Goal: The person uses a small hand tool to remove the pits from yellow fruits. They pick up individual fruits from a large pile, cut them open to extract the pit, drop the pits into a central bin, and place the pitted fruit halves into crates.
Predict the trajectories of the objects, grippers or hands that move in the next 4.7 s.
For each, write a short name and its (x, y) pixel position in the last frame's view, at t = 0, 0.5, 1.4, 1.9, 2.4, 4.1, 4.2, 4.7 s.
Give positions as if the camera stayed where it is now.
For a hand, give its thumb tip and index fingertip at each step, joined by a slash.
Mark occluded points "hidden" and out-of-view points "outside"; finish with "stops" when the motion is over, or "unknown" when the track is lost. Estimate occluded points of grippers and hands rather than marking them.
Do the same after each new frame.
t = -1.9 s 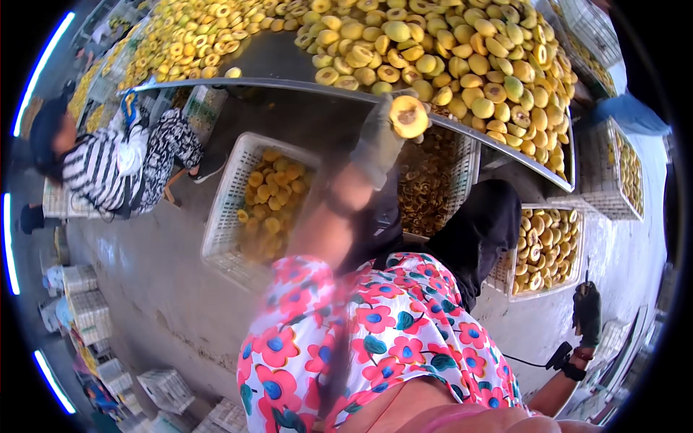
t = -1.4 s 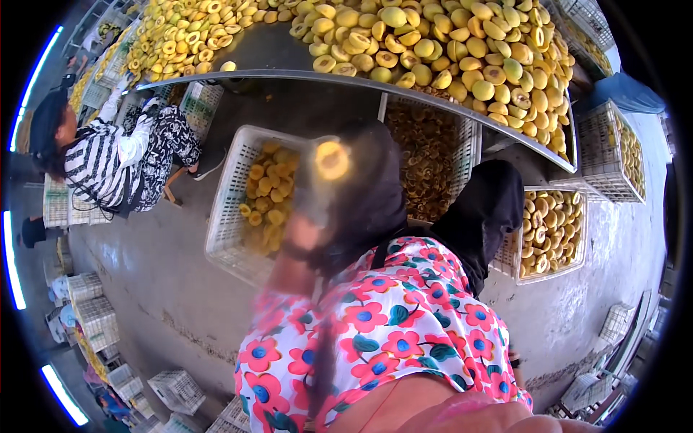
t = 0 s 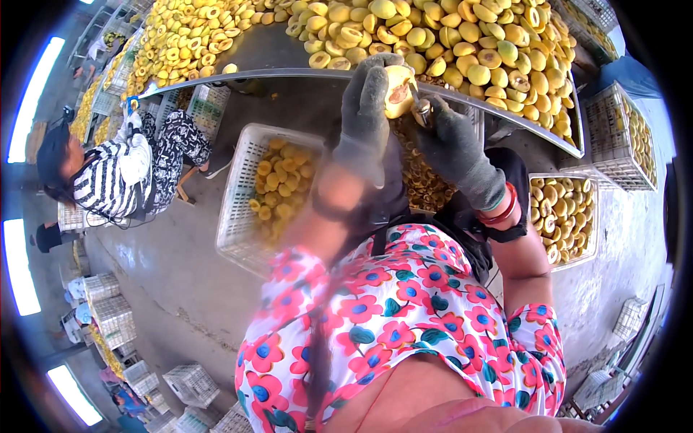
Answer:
small metal pitting tool: (423, 111) (428, 126) (452, 121) (442, 124) (441, 127) (419, 154) (420, 156) (435, 146)
yellow peach half: (398, 90) (419, 101) (434, 96) (408, 91) (425, 99) (426, 122) (402, 104) (280, 149)
left hand: (376, 66)/(397, 62) (408, 96)/(418, 84) (441, 98)/(422, 64) (422, 102)/(401, 71) (441, 109)/(419, 83) (413, 105)/(433, 109) (376, 77)/(411, 88) (269, 134)/(266, 140)
right hand: (411, 124)/(413, 103) (414, 141)/(412, 123) (430, 129)/(431, 114) (425, 137)/(427, 120) (421, 139)/(423, 120) (410, 168)/(409, 163) (410, 172)/(410, 170) (424, 160)/(423, 152)

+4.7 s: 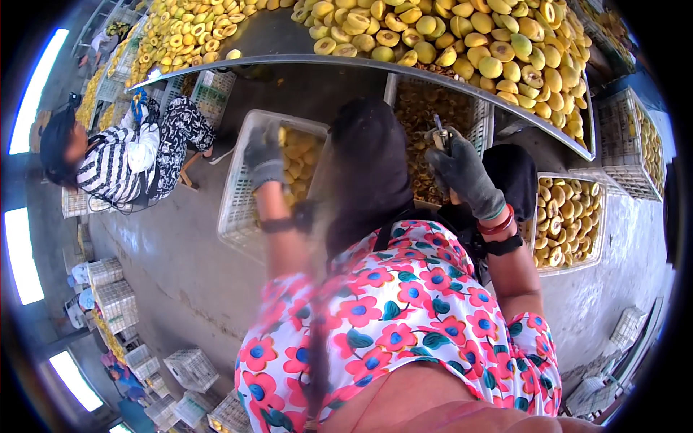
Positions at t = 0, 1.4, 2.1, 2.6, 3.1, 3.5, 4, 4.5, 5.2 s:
small metal pitting tool: (442, 139) (453, 133) (457, 138) (451, 138) (445, 144) (442, 157) (437, 158) (438, 152) (443, 152)
yellow peach half: hidden (427, 65) (436, 107) (441, 111) (446, 117) (447, 128) (424, 109) hidden hidden
left hand: (270, 122)/(267, 127) (431, 70)/(414, 47) (444, 112)/(431, 79) (447, 117)/(435, 95) (455, 129)/(450, 102) (446, 128)/(453, 112) (400, 89)/(425, 90) (305, 82)/(288, 77) (391, 42)/(378, 38)
right hand: (429, 153)/(429, 144) (443, 144)/(449, 132) (445, 151)/(446, 137) (433, 151)/(432, 140) (431, 153)/(428, 134) (433, 165)/(433, 169) (424, 177)/(424, 174) (435, 171)/(432, 159) (440, 170)/(440, 164)

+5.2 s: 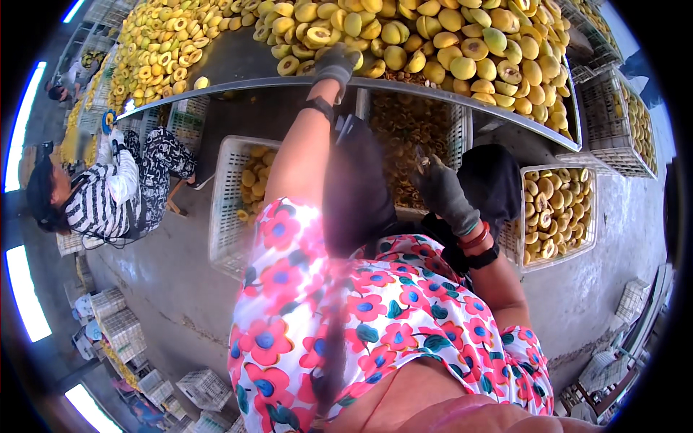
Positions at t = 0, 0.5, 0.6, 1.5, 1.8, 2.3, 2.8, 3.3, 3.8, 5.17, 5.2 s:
small metal pitting tool: (422, 162) (414, 149) (414, 148) (412, 166) (400, 178) (404, 172) (398, 172) (406, 149) (421, 155) (413, 154) (412, 153)
yellow peach half: (353, 58) (373, 93) (385, 109) (412, 142) (384, 134) hidden hidden hidden hidden hidden hidden
yellow peach half: (306, 68) (306, 68) (306, 68) (306, 68) (306, 68) (306, 68) (316, 66) (376, 114) (408, 138) stops
left hand: (359, 52)/(346, 48) (336, 69)/(375, 74) (351, 85)/(388, 85) (385, 121)/(426, 126) (338, 100)/(386, 114) (293, 77)/(275, 77) (325, 70)/(306, 52) (378, 104)/(380, 96) (412, 147)/(408, 118) stops
right hand: (420, 181)/(420, 175) (405, 165)/(414, 154) (403, 164)/(412, 151) (392, 186)/(393, 172) (392, 196)/(392, 195) (398, 185)/(404, 179) (390, 187)/(398, 180) (392, 168)/(401, 153) (409, 170)/(408, 155) (397, 171)/(393, 148) (397, 172)/(393, 150)

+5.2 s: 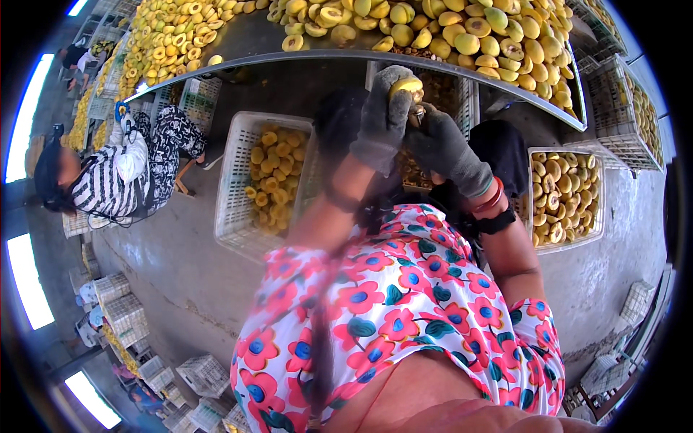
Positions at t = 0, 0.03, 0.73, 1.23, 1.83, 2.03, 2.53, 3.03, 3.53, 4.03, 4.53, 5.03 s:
small metal pitting tool: (417, 116) (416, 116) (409, 121) (408, 131) (408, 130) (411, 135) (424, 120) (402, 120) (411, 132) (412, 122) (425, 136) (418, 125)
yellow peach half: (406, 89) (405, 89) (399, 94) (399, 105) (411, 102) (403, 100) (396, 116) (395, 98) (374, 88) hidden hidden hidden
left hand: (412, 96)/(406, 75) (412, 96)/(406, 75) (409, 101)/(405, 81) (402, 107)/(408, 91) (401, 85)/(416, 86) (383, 71)/(404, 78) (353, 80)/(391, 79) (376, 88)/(398, 84) (347, 69)/(378, 69) (267, 70)/(250, 71) (323, 31)/(301, 28) (340, 31)/(321, 16)
right hand: (401, 133)/(398, 110) (402, 134)/(397, 113) (399, 139)/(398, 140) (404, 148)/(392, 151) (400, 150)/(395, 151) (400, 151)/(398, 154) (412, 128)/(416, 114) (395, 135)/(400, 120) (406, 148)/(410, 139) (412, 133)/(418, 123) (419, 142)/(428, 135) (413, 136)/(420, 127)

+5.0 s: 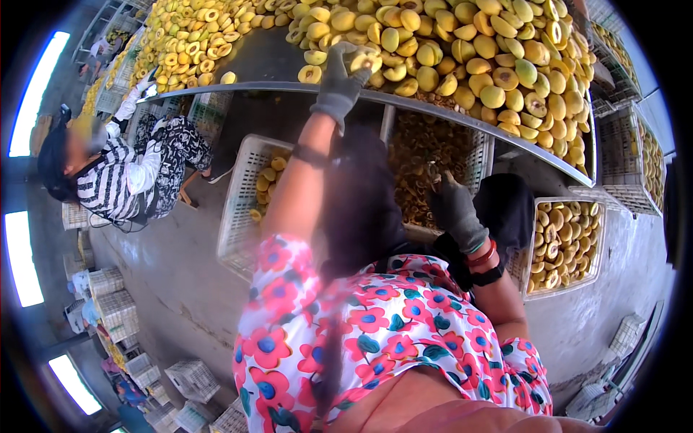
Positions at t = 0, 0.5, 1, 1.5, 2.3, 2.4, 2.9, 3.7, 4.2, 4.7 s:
small metal pitting tool: (435, 179) (448, 173) (443, 185) (449, 186) (470, 170) (472, 174) (449, 183) (434, 195) (427, 196) (423, 207)
yellow peach half: (364, 61) (413, 136) (432, 160) (442, 164) (437, 163) (427, 157) (432, 167) (430, 175) (425, 179) (425, 185)
left hand: (366, 68)/(348, 50) (426, 149)/(401, 115) (433, 160)/(429, 134) (453, 181)/(439, 146) (443, 173)/(437, 144) (430, 157)/(425, 137) (442, 173)/(430, 150) (436, 182)/(435, 154) (433, 186)/(435, 158) (427, 190)/(434, 166)
right hand: (429, 190)/(437, 181) (433, 188)/(438, 181) (421, 208)/(422, 191) (437, 189)/(431, 177) (455, 178)/(466, 161) (450, 184)/(459, 168) (429, 195)/(432, 184) (413, 214)/(413, 202) (413, 211)/(410, 210) (412, 219)/(411, 223)

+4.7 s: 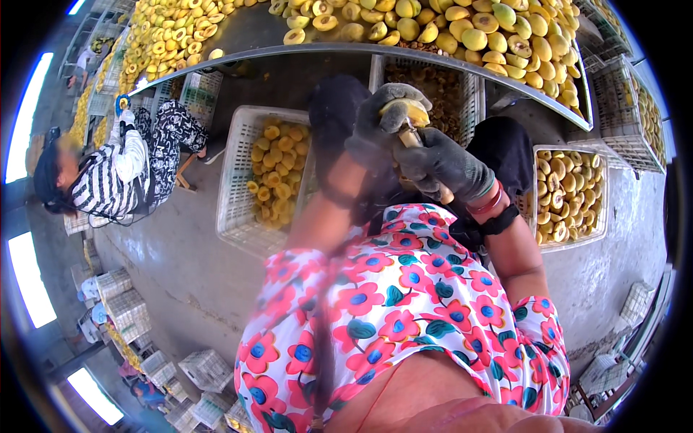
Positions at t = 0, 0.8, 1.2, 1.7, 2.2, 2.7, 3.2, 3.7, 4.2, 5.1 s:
small metal pitting tool: (410, 139) (406, 131) (431, 114) (424, 121) (422, 106) (423, 105) (419, 123) (413, 130) (406, 126) (409, 97)
yellow peach half: (407, 111) (403, 96) (270, 107) hidden hidden hidden hidden hidden hidden hidden
yellow peach half: (295, 37) (295, 37) (295, 37) (294, 39) (336, 21) (405, 76) (413, 88) (323, 78) hidden hidden
yellow peach half: (324, 22) (324, 22) (324, 22) (324, 22) (324, 22) (324, 22) (324, 22) (324, 22) (324, 22) (363, 60)
left hand: (408, 113)/(416, 96) (388, 82)/(411, 86) (282, 94)/(273, 96) (290, 33)/(272, 35) (341, 23)/(325, 15) (407, 73)/(401, 59) (419, 94)/(413, 71) (307, 69)/(309, 64) (322, 30)/(304, 32) (371, 59)/(368, 41)
right hand: (400, 151)/(399, 157) (393, 154)/(398, 161) (414, 123)/(416, 123) (414, 127)/(414, 133) (407, 118)/(414, 116) (406, 122)/(411, 111) (406, 135)/(406, 139) (402, 143)/(403, 143) (399, 137)/(402, 135) (402, 113)/(408, 100)

